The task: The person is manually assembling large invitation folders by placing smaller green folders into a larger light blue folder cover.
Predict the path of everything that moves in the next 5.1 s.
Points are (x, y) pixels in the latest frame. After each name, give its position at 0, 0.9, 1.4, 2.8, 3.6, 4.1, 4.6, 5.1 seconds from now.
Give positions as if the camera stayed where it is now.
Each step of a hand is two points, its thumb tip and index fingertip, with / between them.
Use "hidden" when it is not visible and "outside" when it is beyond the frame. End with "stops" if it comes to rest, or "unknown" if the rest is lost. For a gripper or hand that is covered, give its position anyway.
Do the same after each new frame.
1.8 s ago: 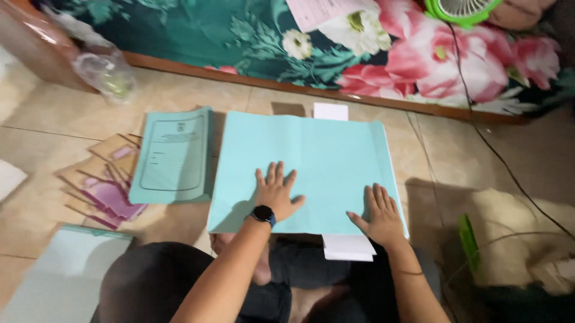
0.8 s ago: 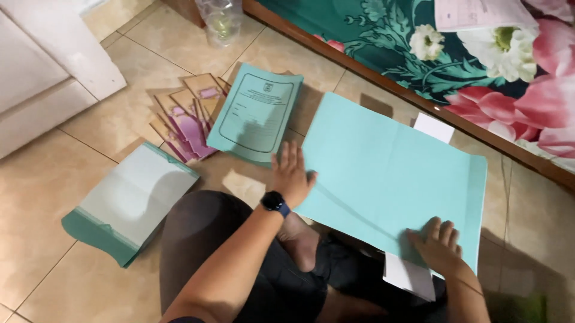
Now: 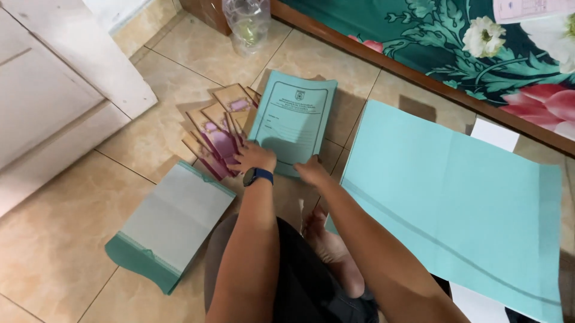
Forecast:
teal printed paper folder: (291, 123) (293, 124) (290, 120) (476, 141) (448, 189) (437, 189) (442, 191) (433, 189)
left hand: (265, 148)/(244, 143) (268, 147)/(248, 139) (277, 133)/(282, 120) (408, 177)/(396, 162) (399, 222)/(384, 218) (473, 222)/(484, 200) (492, 238)/(480, 206) (498, 236)/(483, 205)
right hand: (298, 165)/(316, 156) (306, 164)/(310, 165) (315, 147)/(317, 144) outside outside outside (539, 259)/(543, 238) (531, 164)/(549, 156)

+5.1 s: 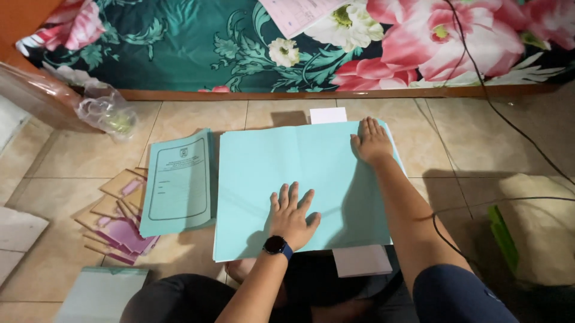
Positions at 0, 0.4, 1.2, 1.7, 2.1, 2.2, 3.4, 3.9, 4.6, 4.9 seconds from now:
teal printed paper folder: (179, 184) (179, 184) (179, 184) (179, 184) (179, 184) (179, 184) (161, 197) (172, 194) (187, 157) (312, 172)
left hand: (319, 213)/(310, 191) (312, 208)/(302, 186) (306, 212)/(297, 192) (252, 214)/(252, 200) (147, 229)/(131, 223) (148, 228)/(128, 225) (149, 210)/(150, 214) (158, 216)/(156, 229) (94, 224)/(107, 221) (215, 220)/(211, 207)
right hand: (352, 134)/(366, 120) (369, 192)/(380, 173) (349, 158)/(361, 141) (349, 244)/(342, 202) (196, 223)/(213, 204) (168, 223)/(187, 202) (166, 236)/(168, 222) (207, 215)/(222, 200) (270, 173)/(279, 167) (397, 205)/(404, 201)

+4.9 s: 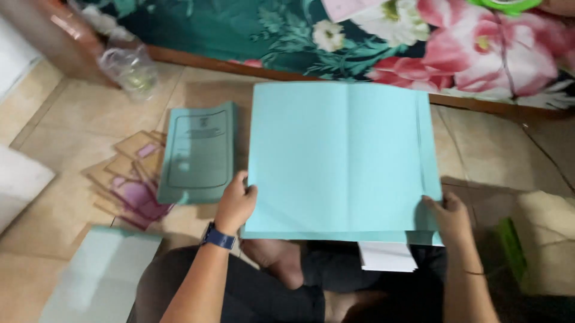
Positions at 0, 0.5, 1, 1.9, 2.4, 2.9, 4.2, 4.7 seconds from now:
teal printed paper folder: (346, 158) (340, 175) (335, 174) (333, 175) (329, 176) (334, 173) (297, 166) (297, 166)
left hand: (252, 189)/(248, 175) (263, 193)/(256, 186) (292, 191)/(279, 165) (336, 193)/(321, 171) (330, 191)/(316, 171) (339, 184)/(332, 166) (272, 178)/(260, 161) (149, 186)/(145, 180)
right hand: (427, 201)/(433, 200) (421, 208)/(441, 195) (438, 207)/(440, 204) (391, 165)/(410, 150) (384, 139)/(395, 126) (390, 200)/(410, 184) (392, 204)/(412, 182) (306, 189)/(317, 170)

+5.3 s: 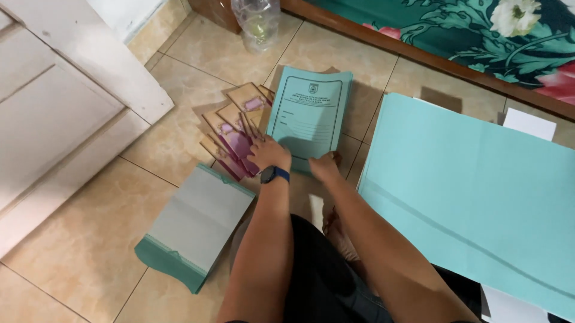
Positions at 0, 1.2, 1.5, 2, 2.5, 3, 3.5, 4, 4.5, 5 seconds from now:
teal printed paper folder: (308, 118) (490, 134) (529, 209) (564, 225) outside (552, 210) (521, 197) (492, 194) (483, 191) (463, 187)
left hand: (276, 140)/(264, 137) (391, 170)/(394, 162) (524, 237)/(524, 235) (521, 239)/(528, 237) (541, 220)/(525, 205) (574, 205)/(533, 219) (466, 177)/(443, 163) (527, 228)/(525, 195) (539, 235)/(524, 200) (534, 233)/(520, 200)
right hand: (307, 160)/(332, 153) (552, 214)/(552, 228) outside outside (535, 261)/(543, 229) outside outside (536, 258)/(554, 233) outside (573, 184)/outside

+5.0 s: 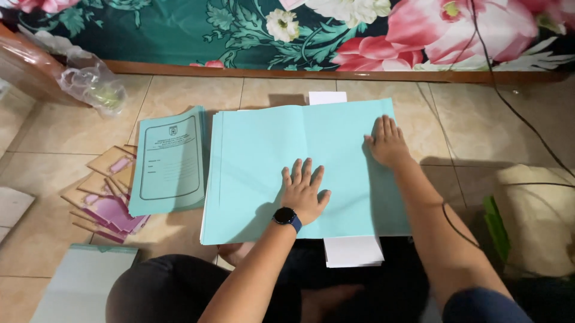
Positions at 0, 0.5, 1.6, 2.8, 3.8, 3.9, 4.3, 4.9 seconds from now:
teal printed paper folder: (305, 170) (309, 170) (303, 180) (293, 176) stops
teal printed paper folder: (169, 161) (169, 161) (169, 161) (177, 165) (159, 174) (166, 173) (145, 163) (304, 140)
left hand: (329, 190)/(320, 168) (328, 189)/(319, 168) (224, 191)/(209, 184) (159, 197)/(136, 200) (168, 191)/(168, 185) (166, 188)/(166, 182) (106, 189)/(108, 181) (201, 192)/(204, 176)
right hand: (370, 137)/(381, 117) (375, 164)/(385, 143) (398, 191)/(400, 157) (194, 203)/(218, 187) (193, 201)/(201, 187) (215, 201)/(217, 204) (186, 190)/(195, 183) (405, 188)/(412, 196)

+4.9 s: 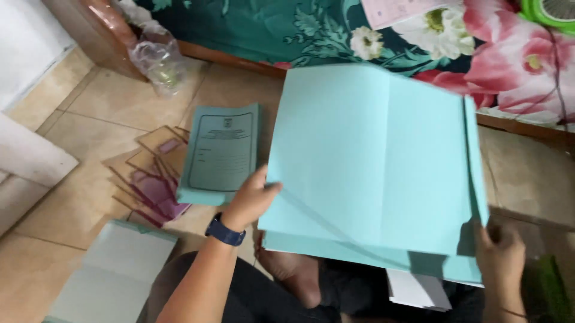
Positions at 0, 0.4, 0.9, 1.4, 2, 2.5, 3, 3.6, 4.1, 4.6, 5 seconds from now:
teal printed paper folder: (382, 157) (371, 187) (372, 191) (372, 187) (361, 185) (366, 185) (368, 189) (370, 194) stops
teal printed paper folder: (220, 153) (220, 153) (220, 153) (220, 153) (220, 153) (220, 153) (220, 153) (220, 153) (220, 153) (215, 156) (205, 159)
left hand: (278, 187)/(280, 171) (284, 197)/(280, 191) (287, 203)/(277, 193) (368, 217)/(353, 188) (382, 223)/(368, 194) (376, 215)/(364, 191) (370, 137)/(367, 120) (272, 191)/(260, 188) (191, 187)/(170, 178) (198, 182)/(181, 182) (186, 172)/(185, 179)
right hand: (478, 228)/(484, 237) (476, 240)/(482, 234) (479, 240)/(479, 227) (452, 220)/(472, 212) (424, 161)/(439, 148) (427, 196)/(444, 178) (427, 218)/(452, 202) (423, 218)/(449, 202) (214, 189)/(238, 175) (223, 193)/(247, 180) (229, 192)/(235, 181)

